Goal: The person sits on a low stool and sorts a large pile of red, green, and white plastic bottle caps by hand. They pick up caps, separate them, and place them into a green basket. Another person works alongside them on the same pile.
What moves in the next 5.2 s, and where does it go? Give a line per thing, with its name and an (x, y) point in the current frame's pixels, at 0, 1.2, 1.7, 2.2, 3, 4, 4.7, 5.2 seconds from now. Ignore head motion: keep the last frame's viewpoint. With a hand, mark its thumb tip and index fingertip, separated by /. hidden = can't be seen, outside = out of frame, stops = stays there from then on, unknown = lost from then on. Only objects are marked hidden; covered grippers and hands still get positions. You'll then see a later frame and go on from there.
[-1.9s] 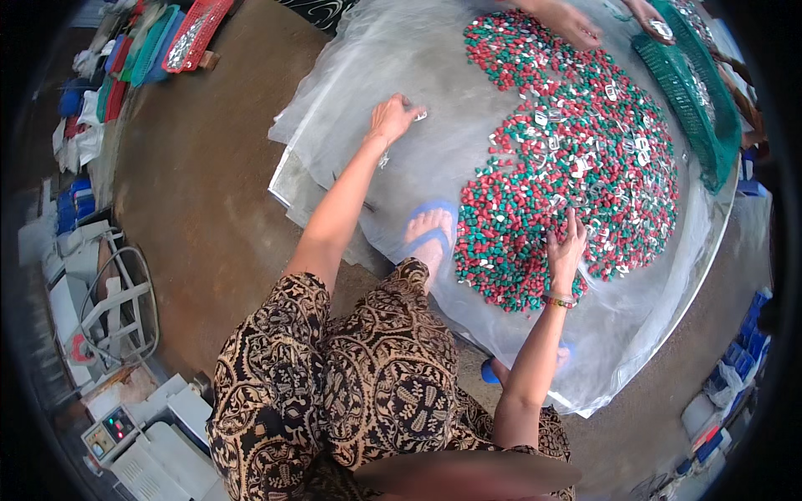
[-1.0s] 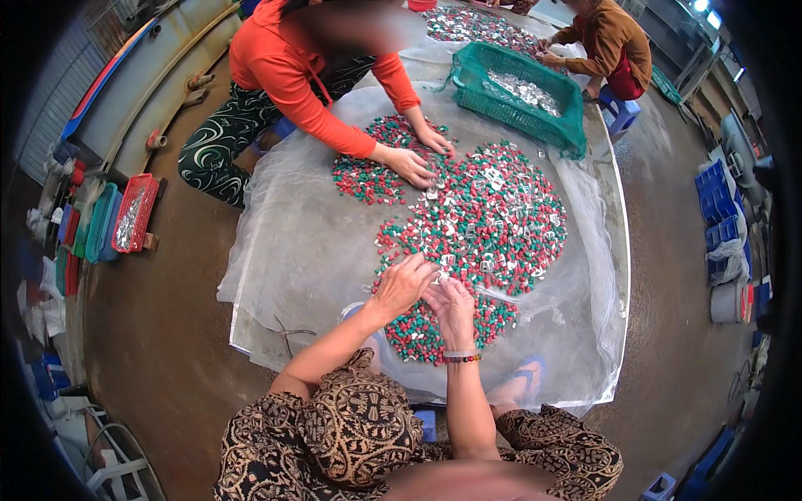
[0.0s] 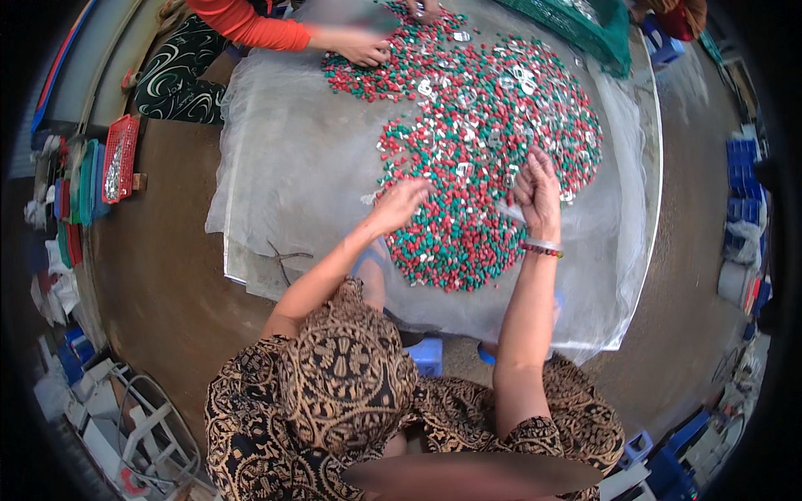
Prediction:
metal pliers: (281, 258) (281, 258) (281, 258) (281, 258) hidden (286, 261) (294, 243) (482, 233)
small bunch of silver buckles: hidden hidden hidden (373, 154) (490, 202) (447, 168) (470, 160) (504, 184)
left hand: (426, 193)/(431, 190) (360, 203)/(358, 202) (356, 198)/(359, 197) (341, 199)/(347, 197) (432, 211)/(438, 214) (295, 261)/(281, 251) (298, 207)/(287, 183) (475, 206)/(461, 196)
right hand: (529, 156)/(528, 148) (357, 145)/(359, 127) (349, 155)/(341, 141) (373, 163)/(373, 162) (486, 210)/(483, 203) (456, 168)/(444, 157) (487, 161)/(468, 142) (523, 182)/(505, 165)

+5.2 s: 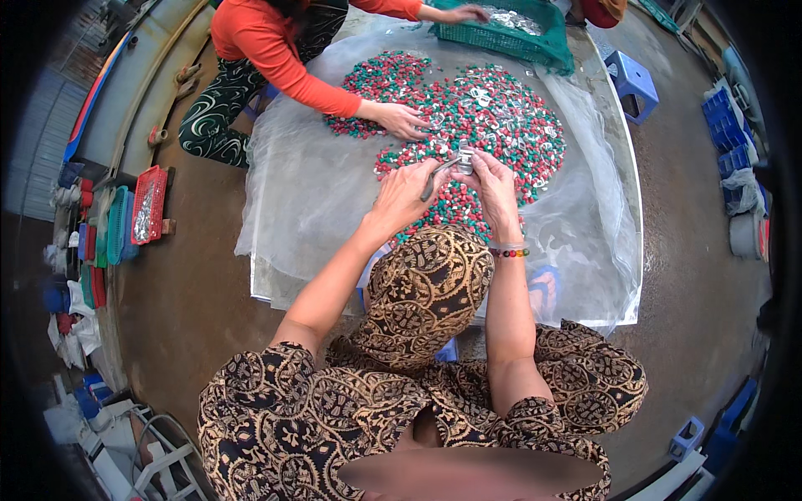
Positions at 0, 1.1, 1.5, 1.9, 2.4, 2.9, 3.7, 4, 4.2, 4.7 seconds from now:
metal pliers: (439, 172) (407, 187) (419, 189) (416, 184) (411, 189) (407, 212) (405, 183) (409, 194) (398, 220) (400, 193)
small bunch of silver buckles: (465, 162) (442, 175) (449, 176) (441, 176) (435, 184) (432, 181) (428, 176) (433, 184) (431, 184) (425, 185)
left hand: (444, 176)/(434, 173) (409, 193)/(402, 185) (427, 194)/(417, 191) (422, 192)/(415, 185) (418, 197)/(414, 185) (420, 205)/(419, 199) (412, 190)/(407, 183) (414, 201)/(411, 192) (416, 208)/(413, 205) (410, 200)/(403, 198)
right hand: (476, 154)/(464, 149) (451, 167)/(437, 163) (453, 170)/(449, 157) (450, 164)/(434, 155) (442, 170)/(428, 169) (437, 193)/(430, 193) (437, 165)/(423, 160) (439, 176)/(430, 176) (443, 191)/(441, 189) (433, 175)/(422, 170)

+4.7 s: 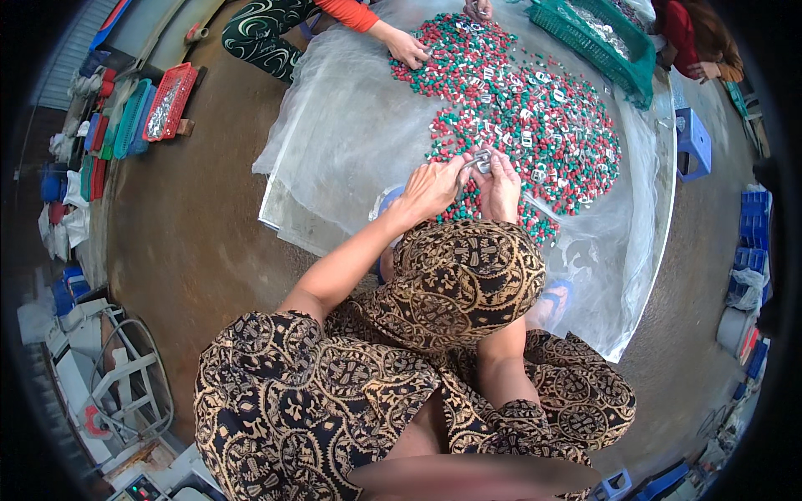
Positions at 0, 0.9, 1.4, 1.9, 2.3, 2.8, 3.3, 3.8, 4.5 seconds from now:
metal pliers: (466, 165) (452, 182) (459, 180) (455, 178) (463, 168) (446, 171) (456, 159) (467, 165) (452, 176)
small bunch of silver buckles: (484, 162) (469, 178) (480, 164) (481, 159) (476, 159) (472, 160) (488, 161) (480, 161) (473, 168)
left hand: (466, 173)/(458, 168) (450, 188)/(444, 182) (463, 182)/(455, 177) (462, 178)/(454, 173) (459, 174)/(448, 170) (451, 172)/(441, 169) (455, 168)/(446, 162) (465, 172)/(456, 165) (454, 177)/(456, 163)
right hand: (496, 155)/(485, 146) (481, 168)/(468, 163) (485, 173)/(490, 151) (480, 165)/(492, 143) (480, 156)/(476, 148) (480, 156)/(469, 154) (496, 168)/(495, 156) (489, 156)/(489, 148) (485, 161)/(475, 155)

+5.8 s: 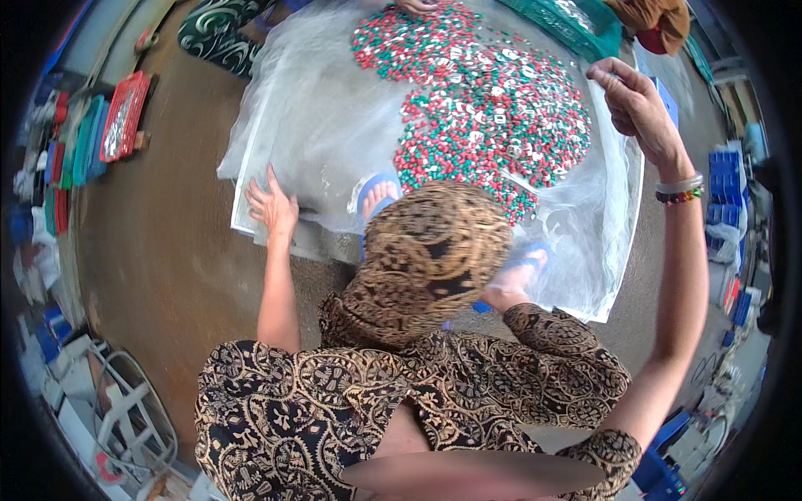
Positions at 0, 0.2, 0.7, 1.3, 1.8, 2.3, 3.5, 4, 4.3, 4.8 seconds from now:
handful of silver buckles: hidden hidden hidden hidden hidden hidden hidden (516, 182) (550, 192) (550, 203)
left hand: (295, 198)/(275, 171) (378, 106)/(384, 94) (459, 164)/(462, 155) (456, 146)/(454, 130) (477, 175)/(480, 166) (462, 112)/(443, 114) (488, 129)/(494, 140) (474, 113)/(462, 123) (472, 153)/(464, 143) (479, 141)/(473, 147)
right hand: (599, 78)/(593, 86) (601, 163)/(592, 154) (518, 176)/(526, 170) (489, 185)/(485, 176) (531, 182)/(529, 171) (494, 179)/(499, 186) (486, 184)/(495, 171) (513, 178)/(506, 192) (548, 185)/(541, 175) (505, 189)/(513, 188)

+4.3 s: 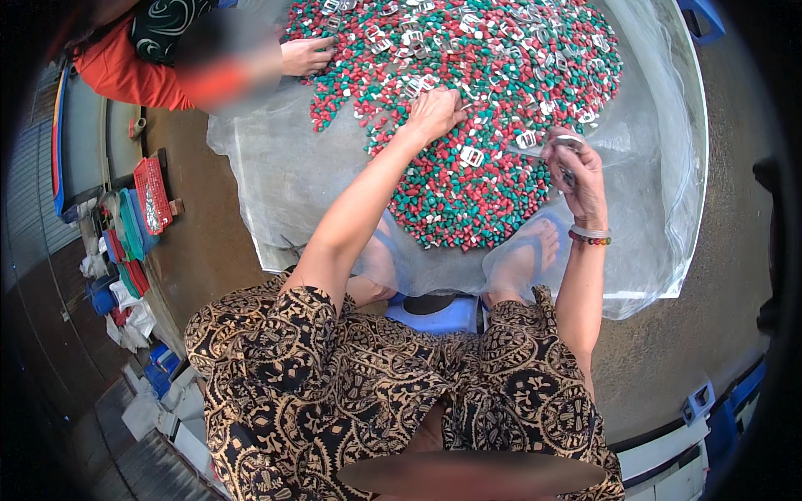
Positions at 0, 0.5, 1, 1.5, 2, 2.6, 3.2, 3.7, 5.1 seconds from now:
handful of silver buckles: (454, 107) (452, 109) (470, 154) (397, 104) (410, 80) (434, 114) (466, 163) (500, 148) hidden
handful of silver buckles: (566, 153) (575, 160) (582, 165) (548, 104) hidden hidden (537, 161) (546, 154) hidden
left hand: (463, 114)/(450, 104) (455, 106)/(453, 113) (478, 157)/(470, 139) (389, 80)/(406, 87) (420, 86)/(406, 82) (436, 182)/(431, 162) (463, 137)/(481, 133) (490, 115)/(507, 113) (432, 100)/(438, 89)
right hand: (560, 144)/(549, 129) (520, 145)/(530, 141) (591, 146)/(582, 128) (541, 106)/(559, 95) (516, 137)/(518, 120) (509, 140)/(514, 133) (532, 158)/(535, 132) (544, 150)/(542, 135) (494, 126)/(493, 118)

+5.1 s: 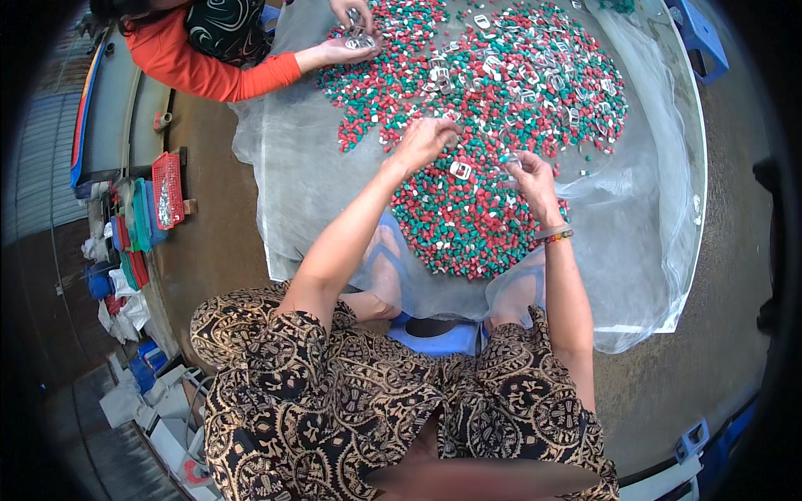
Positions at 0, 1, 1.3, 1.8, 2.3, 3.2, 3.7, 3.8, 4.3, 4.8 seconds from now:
handful of silver buckles: (450, 130) (416, 116) hidden hidden hidden (455, 127) (458, 131) (459, 131) (464, 136) hidden
handful of silver buckles: (514, 163) (533, 172) (538, 175) (542, 167) (546, 159) (552, 171) (554, 177) (555, 178) (556, 182) (557, 186)
left hand: (453, 134)/(459, 125) (417, 102)/(421, 106) (449, 111)/(453, 102) (459, 122)/(448, 114) (475, 119)/(455, 117) (461, 92)/(471, 98) (499, 162)/(491, 153) (491, 156)/(484, 148) (475, 98)/(487, 112) (499, 169)/(489, 156)
right hand: (508, 163)/(507, 155) (473, 183)/(479, 169) (532, 172)/(535, 166) (512, 160)/(509, 148) (551, 154)/(544, 155) (503, 172)/(505, 164) (544, 162)/(540, 154) (558, 162)/(547, 163) (514, 163)/(520, 147) (572, 171)/(555, 164)

